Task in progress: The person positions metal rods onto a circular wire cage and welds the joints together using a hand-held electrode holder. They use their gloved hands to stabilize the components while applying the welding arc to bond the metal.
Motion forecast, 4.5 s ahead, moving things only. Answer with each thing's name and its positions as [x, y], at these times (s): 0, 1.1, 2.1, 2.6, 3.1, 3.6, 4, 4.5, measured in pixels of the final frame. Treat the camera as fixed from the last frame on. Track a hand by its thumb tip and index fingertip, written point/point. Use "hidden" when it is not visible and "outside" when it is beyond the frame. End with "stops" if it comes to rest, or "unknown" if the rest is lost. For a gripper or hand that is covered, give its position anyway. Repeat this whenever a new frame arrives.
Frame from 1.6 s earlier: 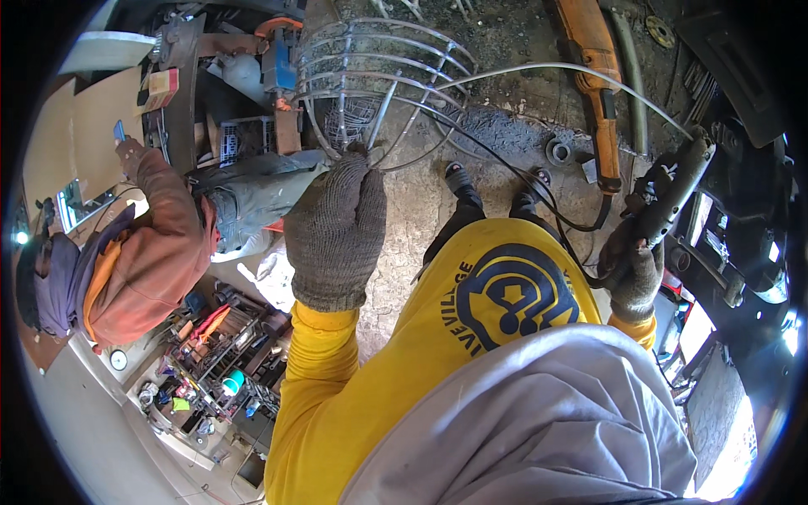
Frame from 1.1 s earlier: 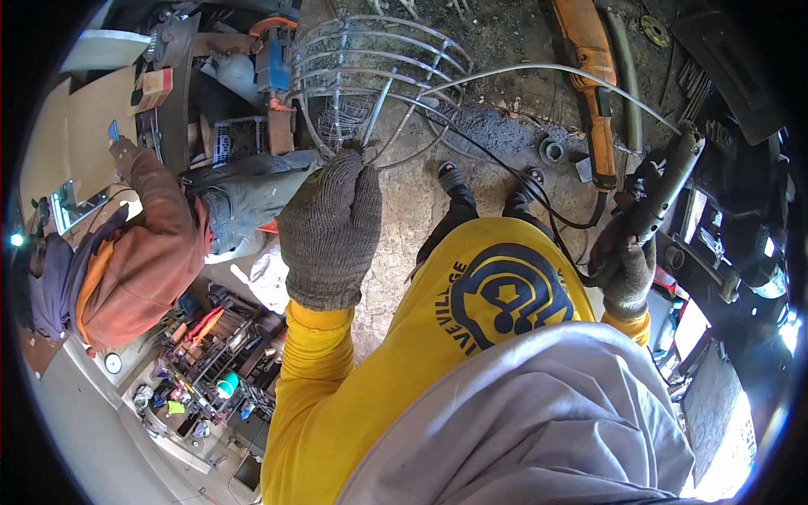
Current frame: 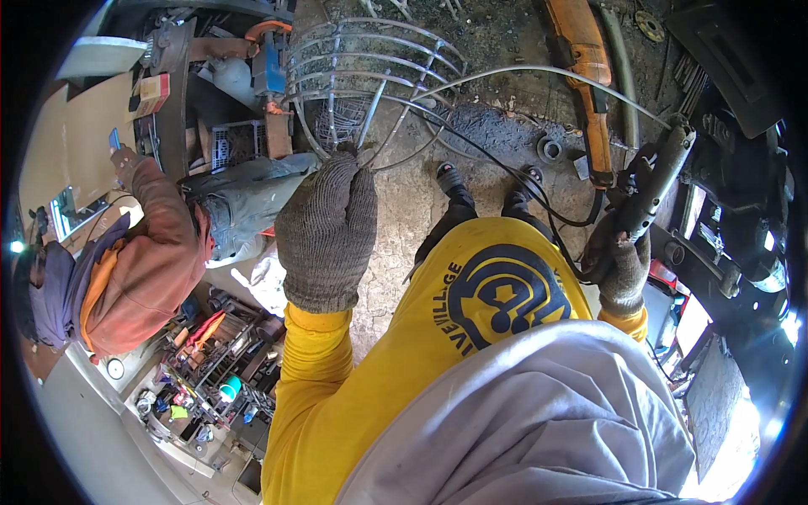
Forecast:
electrode holder with welding rod: [650, 189] [651, 192] [659, 193] [655, 191] [654, 191] [653, 191] [648, 180] [680, 211]
right hand: [620, 232]/[616, 208] [620, 233]/[617, 206] [623, 236]/[620, 208] [618, 234]/[616, 207] [617, 232]/[613, 207] [615, 230]/[616, 202] [624, 228]/[614, 201] [645, 243]/[641, 205]

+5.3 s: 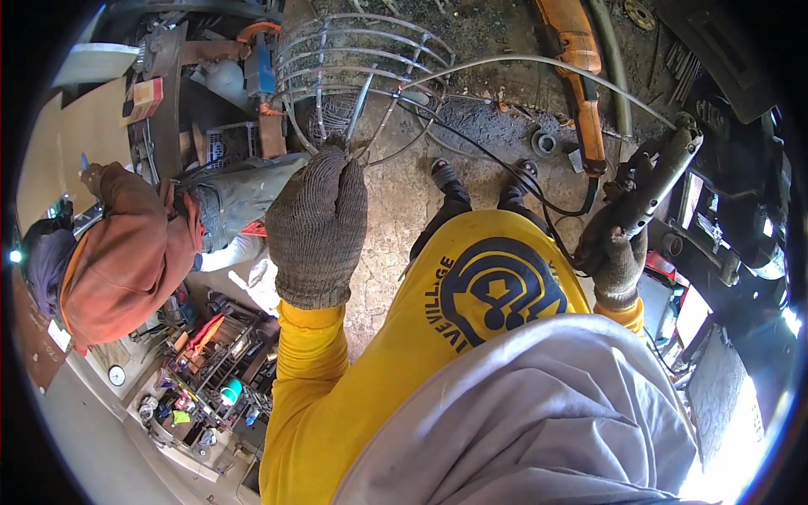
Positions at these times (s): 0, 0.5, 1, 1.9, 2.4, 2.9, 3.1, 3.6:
left hand: [351, 169]/[340, 151] [350, 170]/[338, 152] [344, 167]/[333, 148] [349, 172]/[340, 151] [348, 186]/[337, 177] [352, 171]/[341, 148] [356, 174]/[346, 152] [361, 175]/[352, 157]
right hand: [613, 229]/[613, 202] [610, 229]/[607, 208] [615, 229]/[610, 200] [612, 227]/[609, 201] [609, 228]/[607, 203] [623, 223]/[624, 189] [620, 231]/[615, 194] [620, 228]/[614, 201]

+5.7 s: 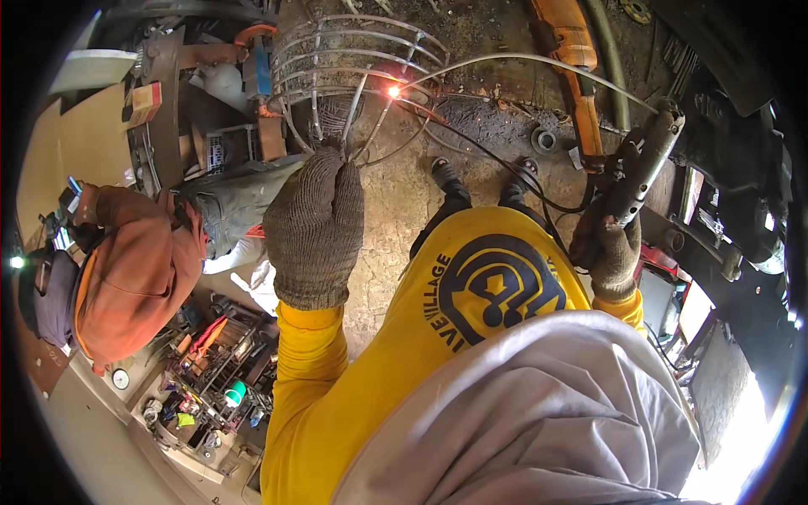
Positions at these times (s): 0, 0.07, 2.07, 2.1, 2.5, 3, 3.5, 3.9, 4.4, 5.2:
electrode holder with welding rod: [641, 173] [641, 173] [658, 190] [658, 191] [665, 197] [748, 286] [765, 339] [760, 278] [754, 267] [742, 284]
short metal rod: [355, 107] [355, 107] [359, 109] [359, 109] [364, 109] [361, 109] [350, 109] [348, 125] [381, 154] [318, 118]
curved wire cage: [360, 82] [361, 82] [365, 86] [366, 86] [373, 88] [385, 80] [391, 92] [390, 105] [369, 110] [371, 92]
left hand: [348, 170]/[335, 153] [349, 170]/[336, 153] [353, 169]/[343, 146] [352, 168]/[343, 146] [358, 166]/[347, 150] [355, 161]/[350, 151] [330, 158]/[324, 142] [314, 184]/[312, 165] [355, 217]/[355, 200] [329, 172]/[317, 150]
right hand: [606, 216]/[602, 188] [606, 216]/[602, 188] [613, 235]/[617, 192] [613, 233]/[616, 192] [619, 238]/[621, 200] [715, 283]/[733, 252] [757, 319]/[761, 317] [751, 256]/[755, 273] [733, 233]/[746, 261] [466, 108]/[429, 115]

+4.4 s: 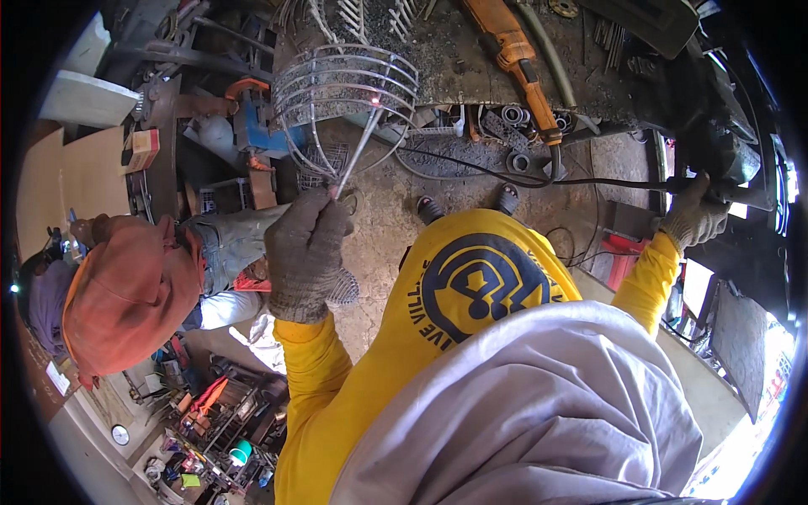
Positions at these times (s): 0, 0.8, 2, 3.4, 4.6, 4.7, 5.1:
electrode holder with welding rod: [732, 193] [721, 200] [721, 200] [721, 200] [756, 206] [770, 230] [601, 176]
short metal rod: [359, 151] [304, 133] [349, 140] [443, 252] [484, 209] [508, 206] [496, 205]
left hand: [340, 207]/[339, 195] [316, 180]/[304, 162] [341, 196]/[332, 175] [427, 288]/[425, 281] [463, 245]/[463, 240] [483, 249]/[479, 239] [584, 296]/[563, 238]
right hand: [700, 171]/[723, 194] [430, 120]/[400, 132] [494, 171]/[465, 179] [493, 236]/[485, 228] [695, 175]/[697, 165] [699, 199]/[703, 184] [538, 243]/[574, 200]

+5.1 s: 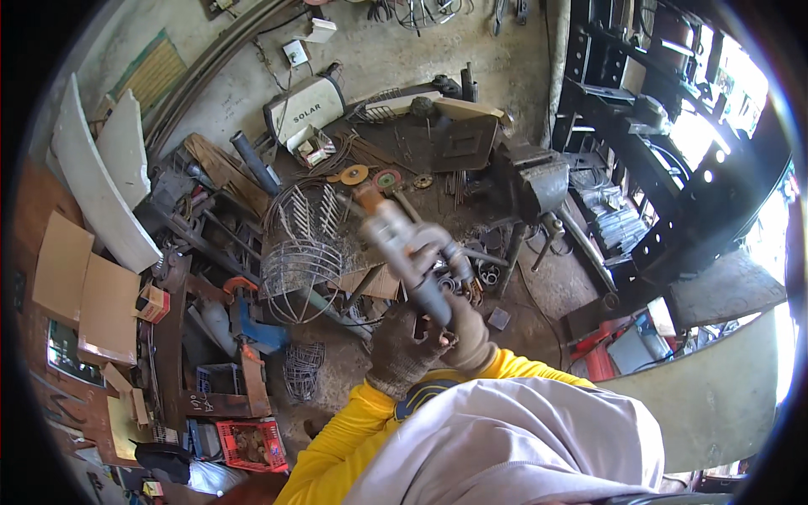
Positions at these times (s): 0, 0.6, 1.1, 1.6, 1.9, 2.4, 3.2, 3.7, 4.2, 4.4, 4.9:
electrode holder with welding rod: [407, 252] [297, 351] [249, 365] [177, 346] [181, 327] [189, 306] [217, 278] [224, 271] [256, 276] [273, 282] [278, 290]
short metal rod: [391, 315] [360, 305] [302, 314] [283, 273] [306, 291] [282, 283] [267, 282] [274, 286] [269, 283] [266, 285] [271, 292]
left hand: [453, 334]/[426, 309] [364, 365]/[349, 348] [301, 388]/[285, 368] [203, 366]/[211, 352] [208, 352]/[212, 339] [204, 327]/[216, 317] [222, 294]/[240, 293] [232, 293]/[245, 295] [267, 296]/[288, 302] [282, 314]/[296, 308] [289, 325]/[298, 315]
right hand: [426, 328]/[438, 291] [385, 304]/[366, 307] [303, 291]/[296, 299] [285, 280]/[283, 287] [304, 309]/[303, 311] [285, 293]/[292, 287] [265, 301]/[272, 295] [273, 308]/[278, 297] [266, 304]/[273, 294] [261, 307]/[269, 299] [269, 317]/[274, 303]

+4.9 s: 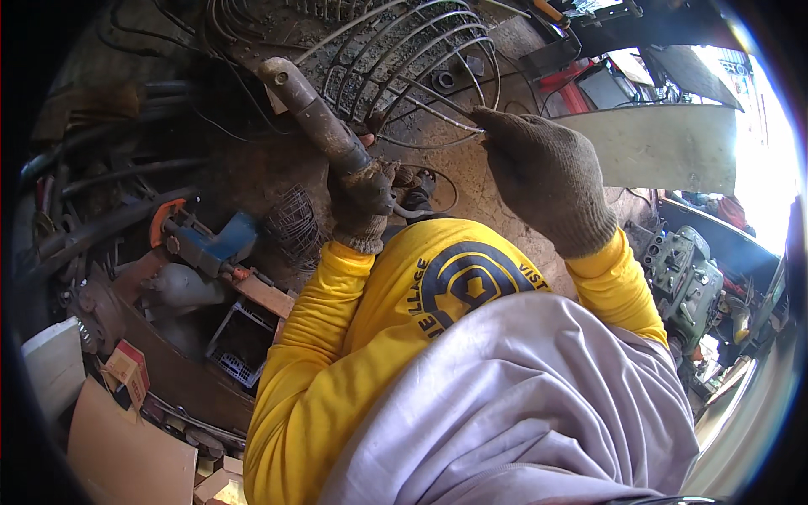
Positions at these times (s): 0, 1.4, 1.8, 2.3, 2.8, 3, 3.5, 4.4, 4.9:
electrode holder with welding rod: [318, 122] [290, 157] [236, 185] [203, 251] [189, 275] [189, 275] [202, 235] [224, 228] [224, 226]
short metal rod: [442, 101] [451, 105] [454, 104] [464, 99] [440, 89] [439, 81] [465, 88] [475, 87] [477, 87]
left hand: [359, 165]/[357, 142] [302, 174]/[333, 159] [283, 200]/[292, 180] [260, 236]/[249, 215] [240, 260]/[236, 242] [245, 259]/[232, 246] [264, 228]/[255, 217] [276, 222]/[272, 217] [261, 258]/[259, 213]
right hand: [498, 145]/[479, 117] [506, 156]/[493, 125] [506, 154]/[495, 128] [518, 147]/[506, 122] [492, 140]/[479, 115] [488, 134]/[476, 110] [516, 132]/[504, 107] [523, 131]/[512, 105] [525, 129]/[514, 104]

